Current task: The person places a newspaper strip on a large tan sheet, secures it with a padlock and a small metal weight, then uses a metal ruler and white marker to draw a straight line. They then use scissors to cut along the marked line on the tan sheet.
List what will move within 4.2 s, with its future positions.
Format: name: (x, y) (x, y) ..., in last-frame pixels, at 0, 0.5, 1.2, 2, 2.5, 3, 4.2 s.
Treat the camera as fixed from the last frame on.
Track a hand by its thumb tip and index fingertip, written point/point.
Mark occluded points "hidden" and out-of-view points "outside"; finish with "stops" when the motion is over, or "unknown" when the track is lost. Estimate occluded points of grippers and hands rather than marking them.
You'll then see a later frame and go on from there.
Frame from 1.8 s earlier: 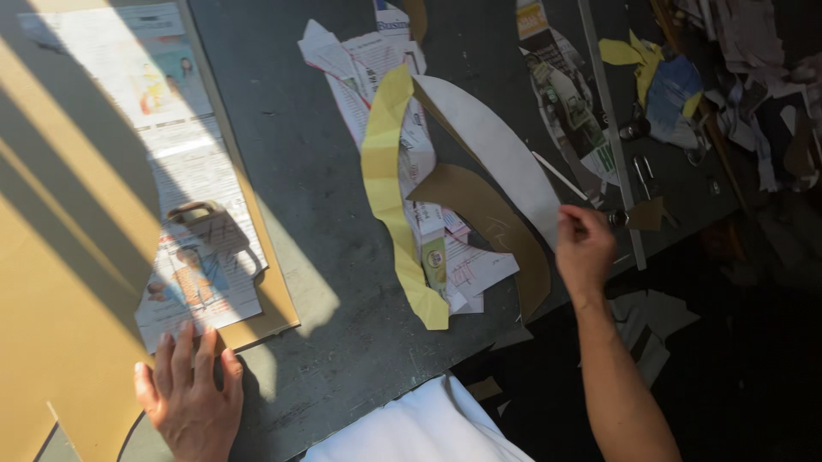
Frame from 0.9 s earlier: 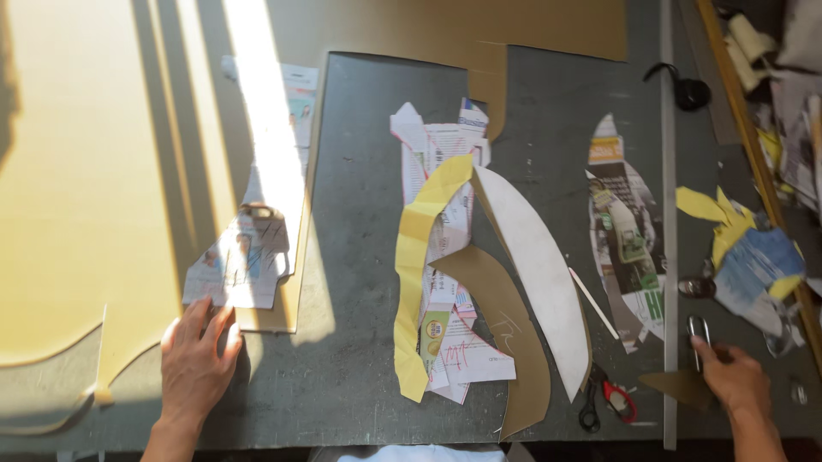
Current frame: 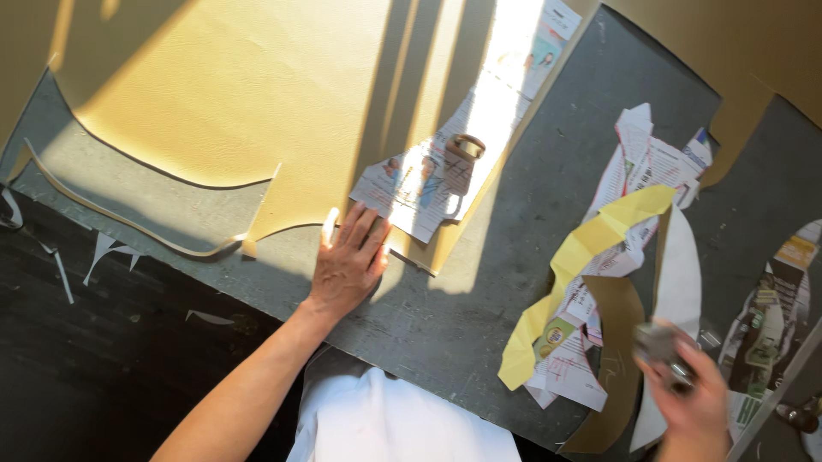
padlock with long steel shackle: (676, 371) (382, 192) (396, 201) (444, 153) (444, 153) (444, 153) hidden
shiny silver metal socket: (652, 340) hidden hidden (556, 169) (519, 129) (517, 105) (517, 105)
dark metal socket: (798, 417) hidden hidden hidden hidden hidden outside
left hand: (383, 250)/(384, 221) (386, 246)/(383, 215) (384, 247)/(382, 216) (533, 84)/(552, 54) (538, 64)/(564, 22) (541, 36)/outside (547, 76)/(586, 32)
right hand: (684, 343)/(661, 325) (394, 199)/(385, 189) (391, 214)/(393, 184) (556, 162)/(547, 160) (511, 121)/(521, 101) (553, 154)/(569, 130) outside

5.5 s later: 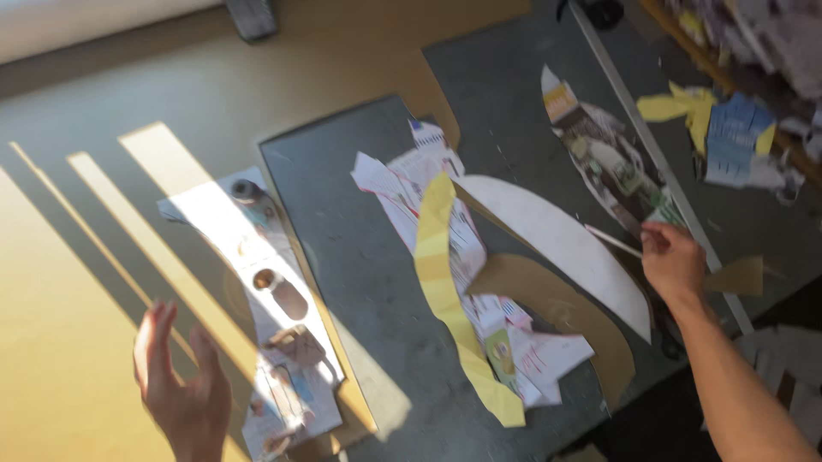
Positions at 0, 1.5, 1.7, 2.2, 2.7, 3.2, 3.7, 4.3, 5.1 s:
long metal ruler: (652, 154) (648, 146) (681, 155) (543, 87) (298, 254) (267, 268) stops
white marker pen: (614, 241) hidden hidden hidden (433, 279) (386, 393) outside outside (338, 455)
left hand: (203, 335)/(173, 314) outside (285, 454)/(248, 449) (296, 458)/(260, 445) outside/(258, 447) outside/(262, 452) outside/(266, 451) outside/(271, 457) outside
right hand: (637, 232)/(637, 221) (649, 220)/(666, 220) (674, 219)/(690, 221) (620, 251)/(630, 245) (417, 303)/(420, 285) (337, 434)/(326, 411) outside outside outside

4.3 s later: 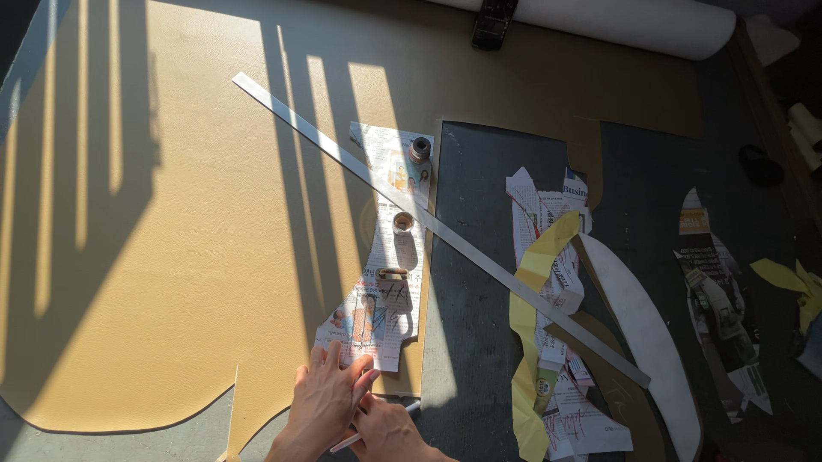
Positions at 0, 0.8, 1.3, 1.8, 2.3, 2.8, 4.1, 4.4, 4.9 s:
padlock with long steel shackle: hidden hidden (343, 435) (419, 350) (369, 323) (377, 320) (369, 346) stops
long metal ruler: (433, 225) (433, 225) (433, 225) (433, 225) (433, 225) (433, 225) (459, 254) (489, 190) (430, 119)
white marker pen: (375, 427) (394, 410) (385, 430) (444, 349) (410, 341) (408, 338) (564, 295) (591, 207) (545, 114)
left hand: (374, 377)/(367, 366) (376, 376)/(367, 370) (374, 378)/(364, 368) (380, 391)/(366, 351) (384, 398)/(362, 355) (384, 397)/(358, 359) (354, 286)/(351, 267) (382, 191)/(381, 170) (385, 132)/(384, 116)
right hand: (343, 440)/(350, 407) (352, 414)/(361, 401) (352, 438)/(365, 414) (412, 351)/(429, 337) (364, 332)/(393, 335) (381, 354)/(365, 330) (531, 293)/(534, 286) (563, 210)/(554, 203) (520, 122)/(516, 118)

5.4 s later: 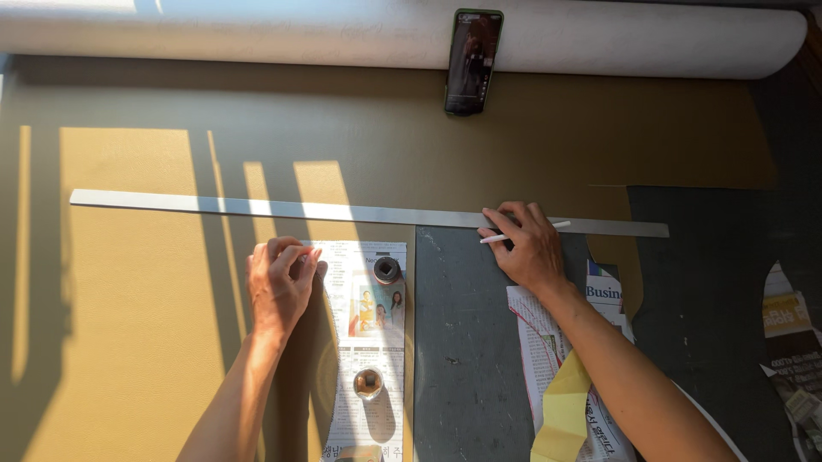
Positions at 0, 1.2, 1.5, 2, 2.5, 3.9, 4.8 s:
left hand: (317, 253)/(307, 249) (304, 255)/(272, 219) (302, 254)/(274, 225) (295, 254)/(276, 227) (297, 254)/(281, 230) (295, 250)/(284, 227) (292, 250)/(279, 228)

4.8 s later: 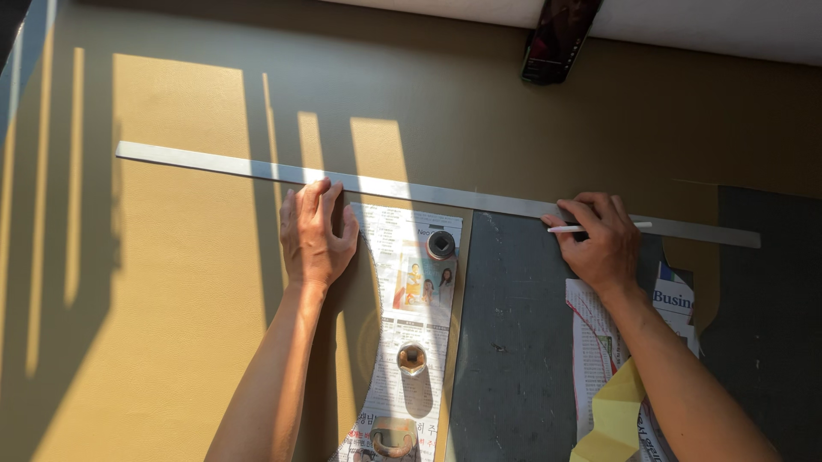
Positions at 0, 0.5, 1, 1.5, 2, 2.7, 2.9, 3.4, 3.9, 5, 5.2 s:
long metal ruler: (439, 195) (435, 197) (432, 197) (425, 196) (418, 193) (413, 201) (403, 199) (391, 202) (407, 193) (434, 180) (467, 215)
white marker pen: (598, 227) (599, 228) (596, 227) (594, 228) (596, 210) (470, 199) (443, 197) (408, 209) (447, 212) (596, 186) (635, 236)
left hand: (346, 210)/(335, 184) (347, 212)/(337, 188) (346, 212)/(336, 186) (344, 212)/(334, 185) (343, 212)/(334, 186) (330, 219)/(323, 192) (329, 219)/(320, 193) (328, 221)/(321, 195) (335, 212)/(328, 188) (339, 201)/(321, 157) (335, 210)/(316, 162)
right hand: (544, 222)/(560, 206) (545, 223)/(562, 209) (543, 223)/(560, 209) (542, 224)/(560, 210) (565, 218)/(566, 183) (458, 206)/(448, 197) (429, 201)/(419, 203) (390, 214)/(380, 206) (432, 217)/(420, 205) (572, 203)/(573, 193) (608, 250)/(606, 240)

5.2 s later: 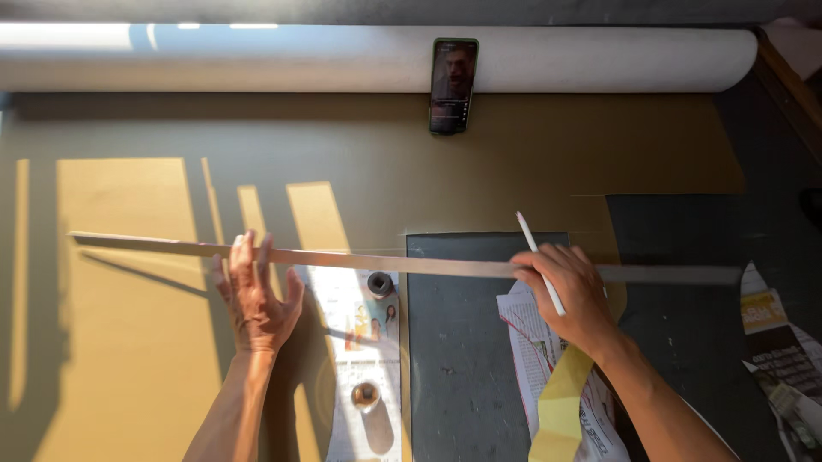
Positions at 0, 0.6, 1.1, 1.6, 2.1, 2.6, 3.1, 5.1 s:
long metal ruler: (405, 264) outside outside outside outside outside outside hidden
white marker pen: (541, 263) outside outside outside outside outside outside hidden
left hand: (291, 274)/(269, 237) outside outside outside outside outside outside unknown
right hand: (523, 278)/(520, 270) outside outside outside outside outside outside (452, 417)/(444, 399)

